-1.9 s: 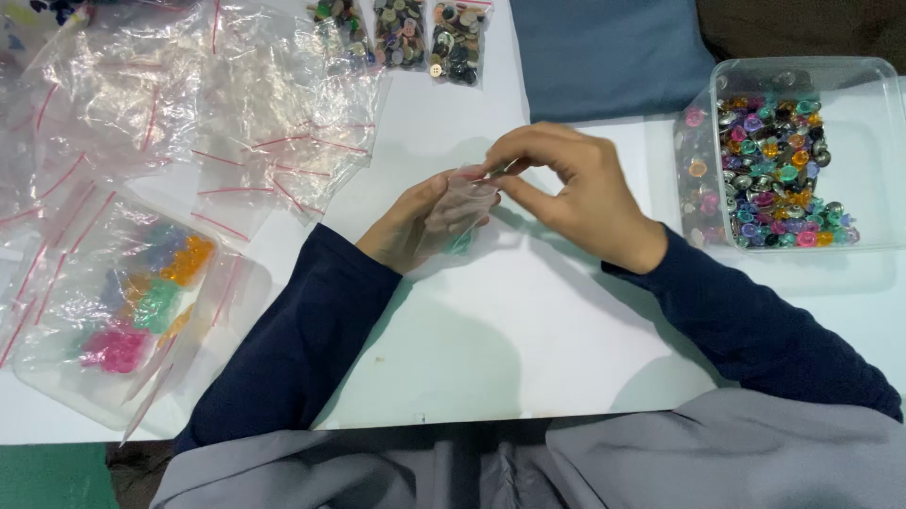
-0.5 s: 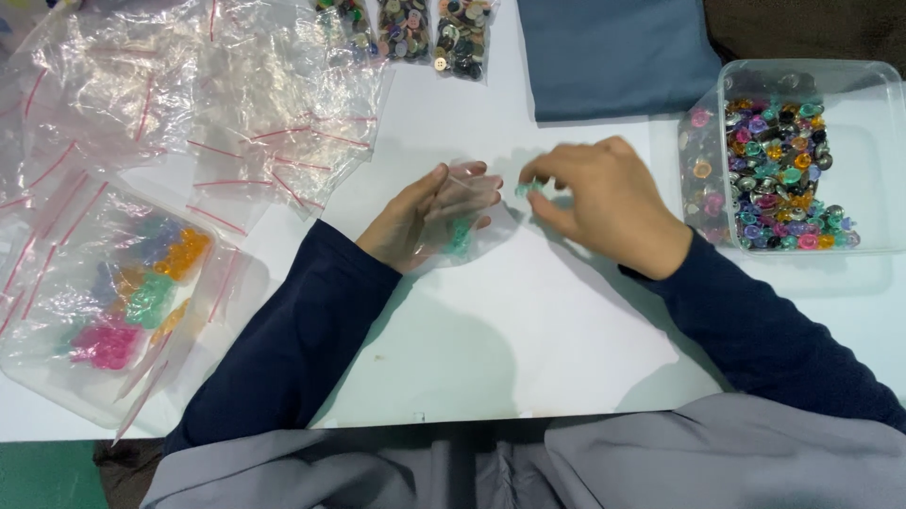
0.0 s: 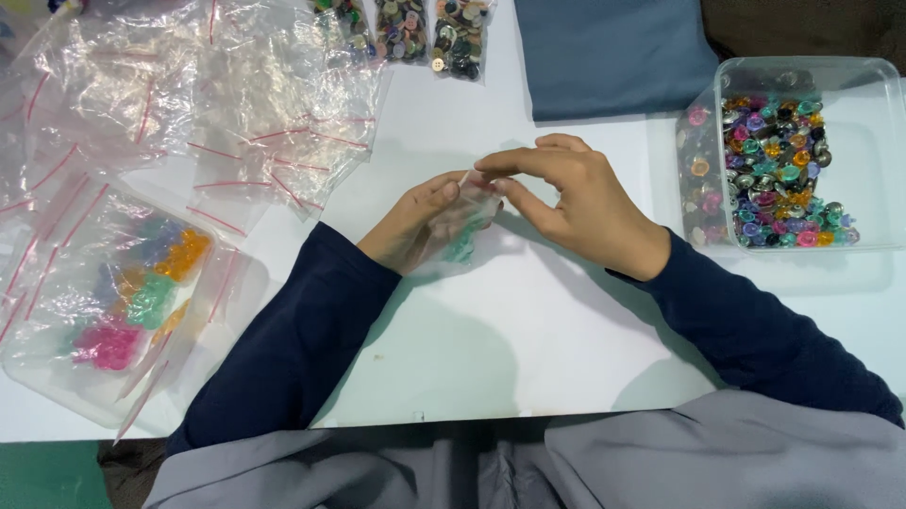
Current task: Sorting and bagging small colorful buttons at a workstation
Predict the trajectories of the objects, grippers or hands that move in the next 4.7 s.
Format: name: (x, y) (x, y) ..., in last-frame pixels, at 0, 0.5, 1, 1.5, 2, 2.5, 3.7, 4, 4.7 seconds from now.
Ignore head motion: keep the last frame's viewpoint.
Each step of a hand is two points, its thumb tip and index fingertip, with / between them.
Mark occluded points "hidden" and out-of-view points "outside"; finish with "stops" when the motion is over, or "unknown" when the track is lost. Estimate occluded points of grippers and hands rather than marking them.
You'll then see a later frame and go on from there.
small clear zip bag with red seal: (462, 221) (455, 204) (462, 215) (459, 206) (452, 184) (498, 157) (518, 170) stops
teal translucent button: hidden (576, 206) (507, 154) hidden hidden hidden hidden hidden hidden
left hand: (462, 181)/(491, 172) (421, 147)/(469, 152) (450, 171)/(486, 166) (433, 153)/(472, 153) (403, 144)/(448, 124) (489, 211)/(477, 172) (496, 216)/(479, 188) stops
right hand: (502, 183)/(477, 166) (578, 210)/(573, 189) (513, 167)/(503, 137) (491, 148)/(471, 127) (465, 206)/(476, 203) (480, 186)/(480, 172) (493, 195)/(486, 175) (491, 197)/(484, 178) (494, 197)/(483, 165)

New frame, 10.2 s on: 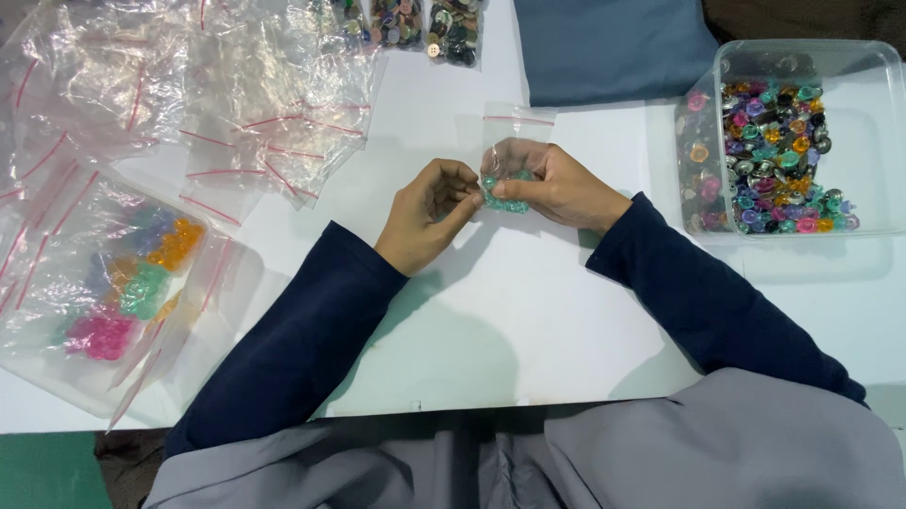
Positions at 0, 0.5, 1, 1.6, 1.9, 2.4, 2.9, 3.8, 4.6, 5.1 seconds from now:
small clear zip bag with red seal: (514, 157) (512, 158) (516, 163) (515, 164) (515, 163) (511, 165) (504, 159) (487, 163) (480, 161) (477, 166)
left hand: (480, 197)/(474, 179) (487, 211)/(475, 184) (480, 207)/(475, 199) (483, 209)/(478, 203) (484, 209)/(478, 200) (485, 219)/(479, 200) (477, 203)/(470, 198) (475, 206)/(466, 207) (478, 200)/(470, 181) (478, 196)/(469, 180)

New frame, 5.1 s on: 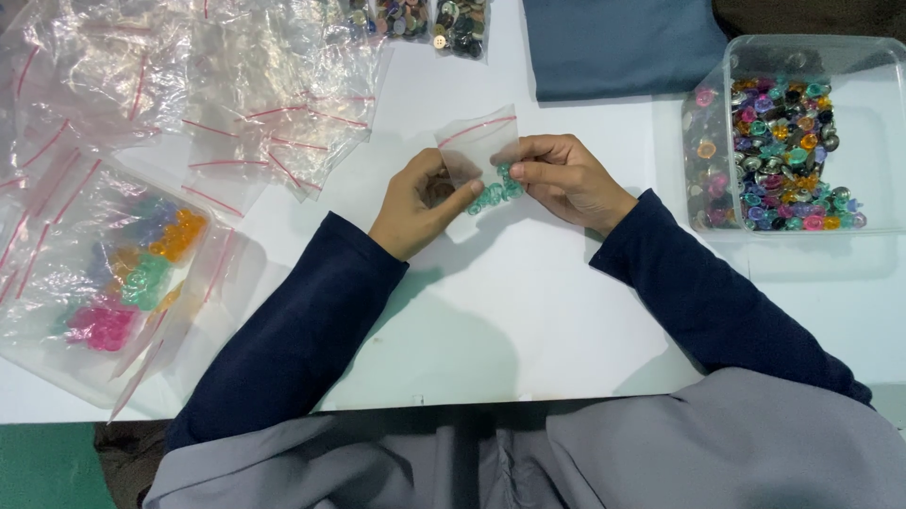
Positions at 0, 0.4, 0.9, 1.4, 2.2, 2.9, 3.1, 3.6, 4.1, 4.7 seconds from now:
small clear zip bag with red seal: (483, 160) (473, 156) (477, 151) (488, 160) (502, 162) (491, 170) (478, 156) (468, 160) (466, 163) (488, 158)
left hand: (484, 190)/(474, 174) (485, 197)/(477, 177) (487, 197)/(473, 177) (486, 197)/(480, 192) (484, 187)/(483, 182) (490, 202)/(484, 176) (480, 190)/(474, 165) (489, 207)/(482, 185) (492, 203)/(484, 187) (495, 203)/(487, 193)
right hand: (508, 173)/(495, 158) (506, 177)/(500, 159) (506, 171)/(502, 157) (488, 190)/(489, 182) (495, 186)/(489, 175) (494, 186)/(492, 176) (495, 184)/(489, 165) (497, 189)/(491, 165) (493, 195)/(487, 177) (495, 192)/(499, 176)

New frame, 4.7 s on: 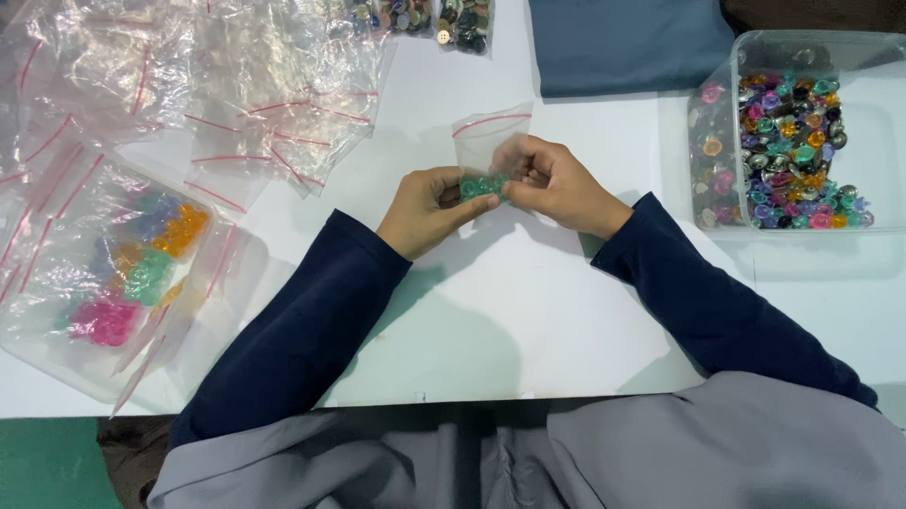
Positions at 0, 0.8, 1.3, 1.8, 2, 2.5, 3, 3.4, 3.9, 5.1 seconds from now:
small clear zip bag with red seal: (491, 156) (499, 153) (500, 153) (497, 160) (497, 165) (496, 169) (495, 166) (490, 158) (493, 157) (472, 150)
left hand: (498, 201)/(490, 191) (496, 198)/(490, 183) (494, 202)/(489, 185) (489, 183)/(483, 180) (488, 179)/(485, 179) (482, 186)/(472, 188) (487, 187)/(475, 191) (484, 181)/(479, 187) (480, 179)/(478, 177) (481, 180)/(478, 167)
right hand: (498, 190)/(501, 174) (500, 176)/(497, 168) (507, 183)/(502, 133) (505, 183)/(501, 138) (503, 186)/(499, 143) (495, 209)/(494, 159) (488, 209)/(492, 165) (496, 204)/(495, 163) (491, 210)/(493, 185) (499, 180)/(497, 171)

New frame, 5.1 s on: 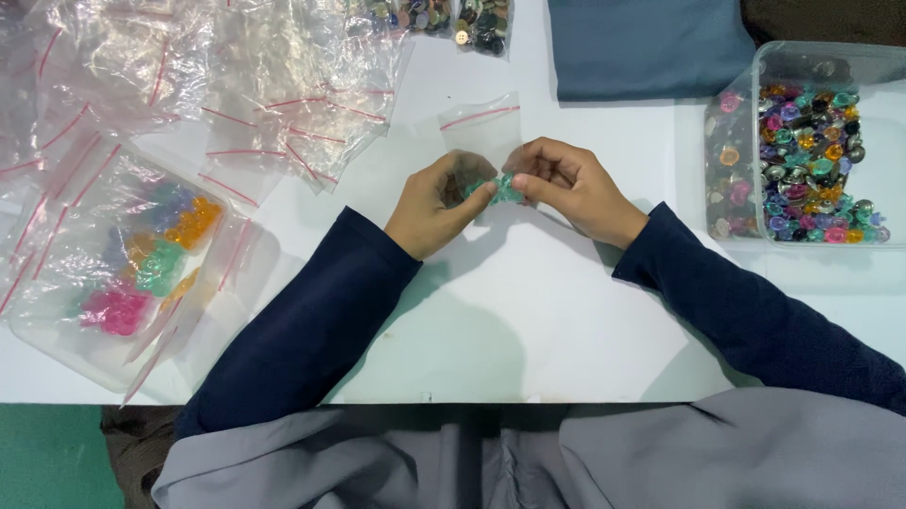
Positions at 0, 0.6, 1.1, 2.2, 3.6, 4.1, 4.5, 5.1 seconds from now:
small clear zip bag with red seal: (484, 151) (501, 163) (510, 164) (505, 154) (508, 145) (511, 158) (504, 148) (518, 158)

